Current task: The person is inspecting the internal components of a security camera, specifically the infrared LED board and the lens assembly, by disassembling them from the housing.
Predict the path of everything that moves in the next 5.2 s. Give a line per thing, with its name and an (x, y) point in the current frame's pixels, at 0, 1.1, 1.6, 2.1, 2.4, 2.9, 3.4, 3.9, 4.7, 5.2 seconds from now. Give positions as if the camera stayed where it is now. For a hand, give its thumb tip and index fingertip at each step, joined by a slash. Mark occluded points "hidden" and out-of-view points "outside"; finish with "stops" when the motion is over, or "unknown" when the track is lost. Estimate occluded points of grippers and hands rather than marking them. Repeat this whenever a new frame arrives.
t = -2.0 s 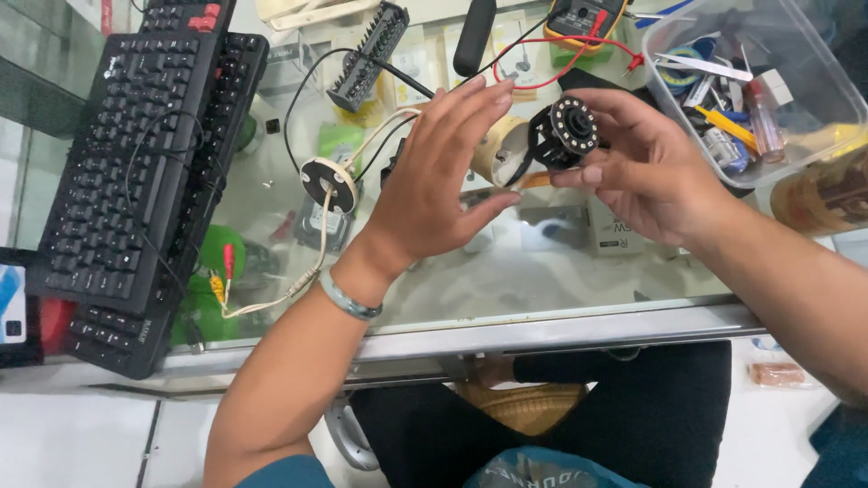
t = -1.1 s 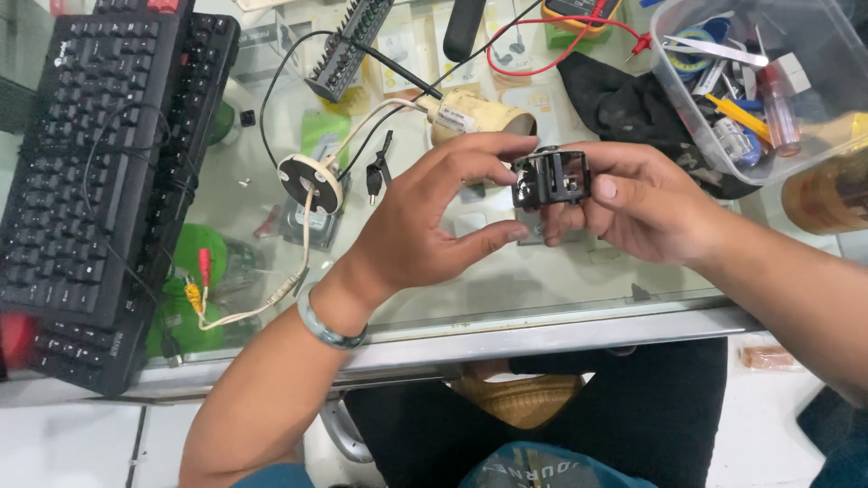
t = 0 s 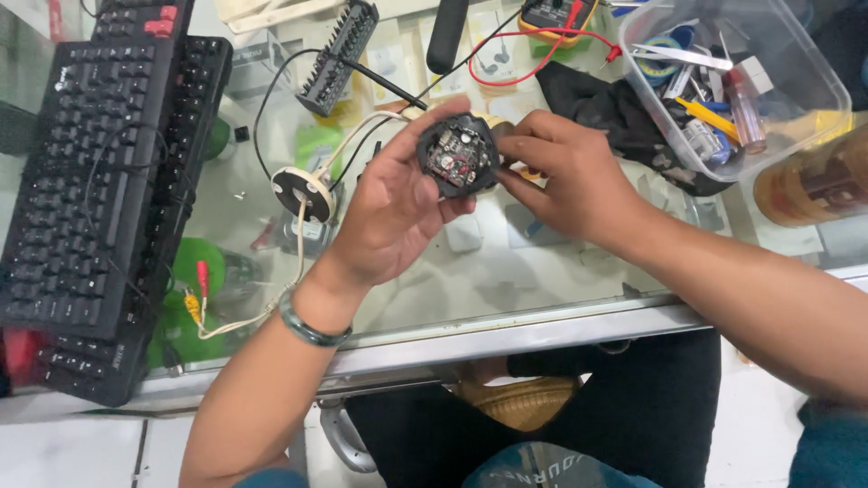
black camera module with LED ring and lens: (458, 155) (480, 188) (472, 180) (480, 190) (480, 196) (495, 218) (494, 216) (486, 209) (415, 152) (411, 190)
cream camera housing with cable and mount: (505, 144) (502, 157) (525, 178) (532, 165) (533, 165) (531, 171) (516, 159) (507, 198) (556, 150) (458, 191)
left hand: (432, 185)/(461, 109) (477, 244)/(477, 126) (467, 237)/(476, 130) (473, 235)/(489, 157) (493, 255)/(480, 152) (523, 269)/(503, 179) (520, 260)/(500, 184) (502, 237)/(492, 182) (434, 206)/(406, 109) (417, 247)/(424, 142)
right hand: (497, 172)/(493, 149) (547, 154)/(533, 148) (557, 200)/(574, 191) (595, 183)/(607, 177) (570, 197)/(578, 188) (560, 218)/(556, 204) (553, 223)/(549, 214) (521, 265)/(520, 248) (620, 111)/(618, 104) (560, 126)/(552, 127)

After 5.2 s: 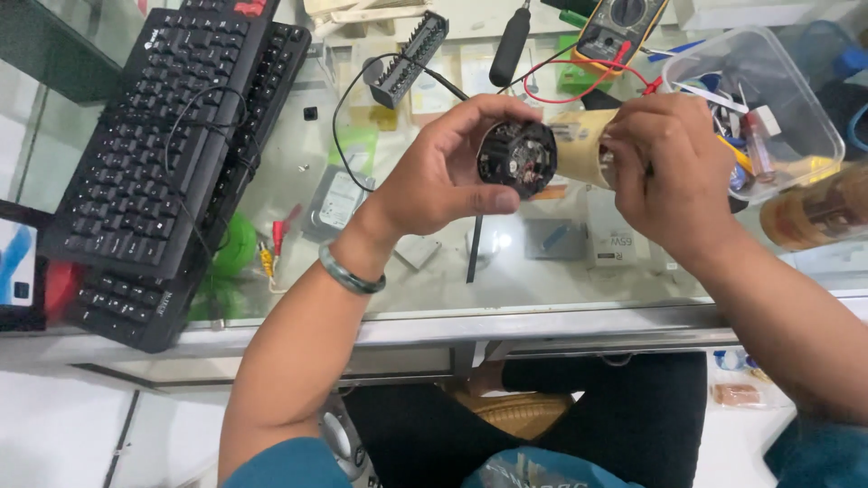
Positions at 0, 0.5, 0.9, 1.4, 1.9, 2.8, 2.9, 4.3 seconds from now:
black camera module with LED ring and lens: (517, 157) (499, 144) (528, 150) (526, 134) (532, 144) (536, 148) (536, 149) (530, 142)
cream camera housing with cable and mount: (586, 146) (582, 168) (578, 169) (577, 160) (583, 162) (588, 170) stops
left hand: (517, 204)/(531, 121) (510, 193)/(511, 112) (545, 195)/(537, 120) (548, 169)/(532, 108) (550, 186)/(540, 118) (551, 188)/(540, 121) (549, 188)/(542, 121) (544, 186)/(534, 110)
right hand: (627, 130)/(620, 131) (584, 145)/(569, 135) (585, 164)/(589, 163) (590, 146)/(586, 150) (589, 146)/(589, 152) (585, 161)/(591, 166) (584, 161)/(589, 167) (592, 159)/(605, 157)

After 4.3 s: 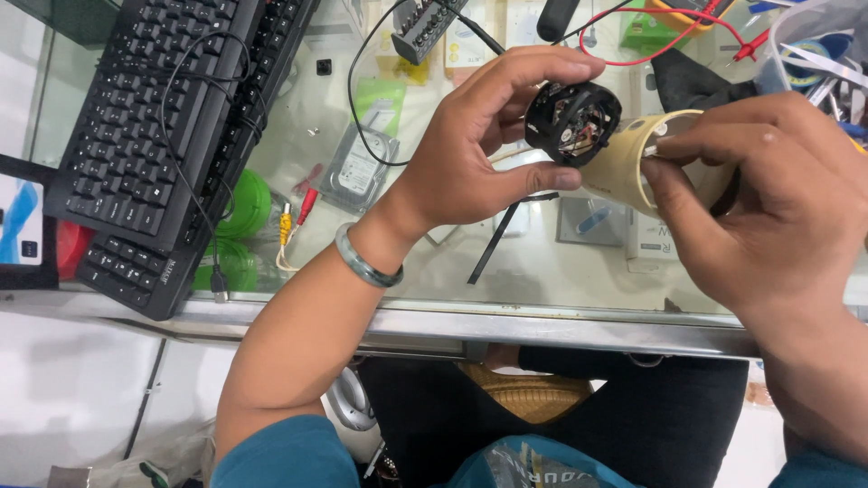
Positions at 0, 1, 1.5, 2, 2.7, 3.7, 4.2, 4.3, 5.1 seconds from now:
black camera module with LED ring and lens: (572, 123) hidden hidden (454, 52) (581, 163) (591, 165) (603, 189) (603, 190) (585, 145)
cream camera housing with cable and mount: (643, 163) (654, 147) (666, 135) (663, 140) (653, 168) (653, 176) (670, 192) (671, 192) (655, 179)
right hand: (652, 145)/(671, 146) (685, 127)/(704, 121) (701, 116)/(714, 110) (692, 125)/(704, 117) (637, 165)/(647, 178) (638, 169)/(649, 175) (632, 200)/(724, 211) (632, 203)/(753, 215) (641, 177)/(654, 197)

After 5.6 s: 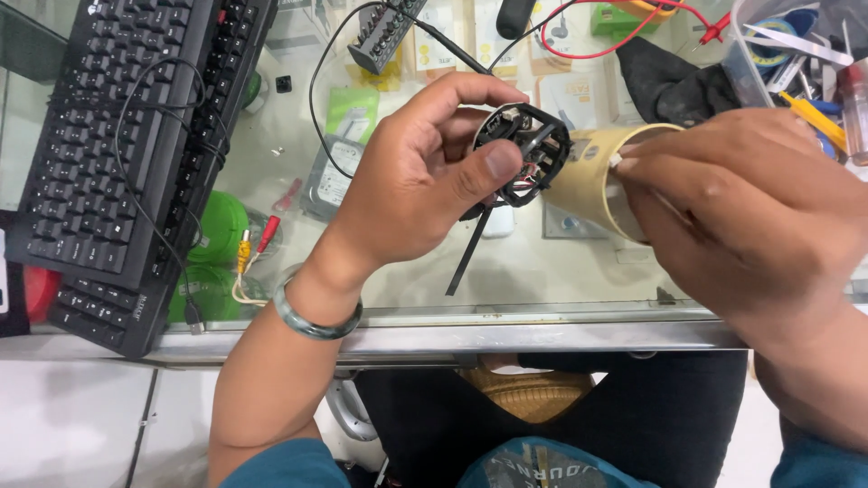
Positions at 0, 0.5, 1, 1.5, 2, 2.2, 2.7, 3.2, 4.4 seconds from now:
black camera module with LED ring and lens: (522, 153) (537, 169) (548, 177) (569, 187) (563, 178) (559, 182) (541, 172) (530, 148) (512, 190)
cream camera housing with cable and mount: (608, 179) (610, 200) (609, 229) (610, 244) (600, 242) (606, 236) (600, 248) (599, 219) (548, 235)
left hand: (510, 153)/(519, 108) (539, 199)/(535, 122) (556, 221)/(548, 127) (571, 256)/(563, 134) (561, 239)/(560, 127) (555, 245)/(558, 128) (525, 204)/(549, 113) (525, 179)/(529, 96) (524, 236)/(514, 160)
right hand: (636, 144)/(636, 169) (604, 172)/(606, 172) (602, 189)/(605, 182) (610, 202)/(613, 195) (603, 203)/(604, 194) (613, 180)/(627, 178) (600, 224)/(611, 201) (625, 170)/(645, 176) (534, 247)/(531, 248)

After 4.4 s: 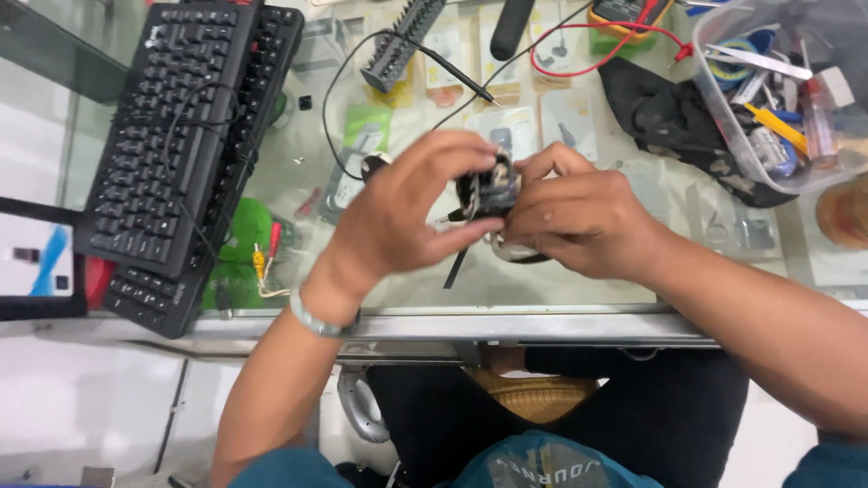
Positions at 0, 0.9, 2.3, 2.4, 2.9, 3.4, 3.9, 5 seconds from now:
black camera module with LED ring and lens: (488, 188) (479, 200) (459, 196) (459, 196) (464, 214) (469, 230) (445, 194) (465, 217)
cream camera housing with cable and mount: (521, 228) (521, 185) (511, 200) (514, 201) (509, 207) (503, 202) (511, 228) (498, 172)
left hand: (502, 229)/(487, 163) (494, 235)/(478, 190) (463, 224)/(455, 180) (463, 223)/(453, 181) (465, 243)/(464, 204) (467, 252)/(469, 222) (449, 218)/(443, 179) (462, 238)/(464, 207)
right hand: (509, 238)/(507, 239) (507, 215)/(519, 196) (515, 225)/(501, 205) (519, 217)/(504, 205) (506, 243)/(504, 234) (497, 239)/(498, 228) (518, 273)/(519, 270) (496, 221)/(499, 221)

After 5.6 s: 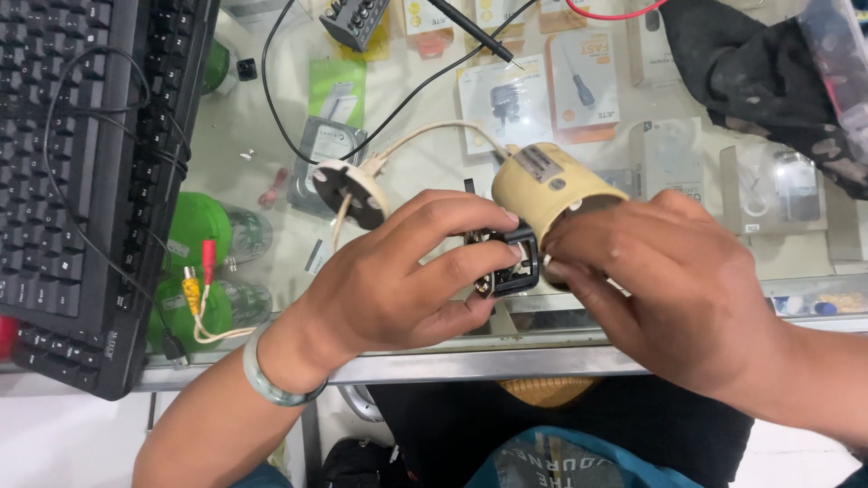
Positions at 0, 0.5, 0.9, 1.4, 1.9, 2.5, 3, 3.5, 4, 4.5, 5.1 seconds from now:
black camera module with LED ring and lens: (506, 262) (494, 246) (504, 269) (518, 280) (516, 282) (531, 265) (525, 299) (528, 302) (527, 286) (521, 278) (524, 277)
cream camera housing with cable and mount: (556, 201) (548, 209) (540, 208) (548, 220) (618, 211) (616, 202) (578, 214) (576, 216) (556, 211) stops
left hand: (495, 271)/(508, 253) (494, 275)/(493, 232) (498, 300)/(505, 262) (514, 318)/(524, 275) (512, 321)/(517, 252) (532, 298)/(527, 236) (529, 338)/(528, 282) (522, 341)/(528, 289) (528, 308)/(532, 275) (525, 304)/(525, 266) (526, 308)/(527, 266)
right hand: (556, 256)/(560, 249) (568, 273)/(565, 265) (566, 267)/(556, 257) (551, 274)/(571, 274) (578, 270)/(587, 272) (572, 262)/(577, 265) (568, 315)/(577, 291) (575, 305)/(580, 294) (573, 283)/(573, 280) (558, 274)/(563, 271) (558, 288)/(564, 276)

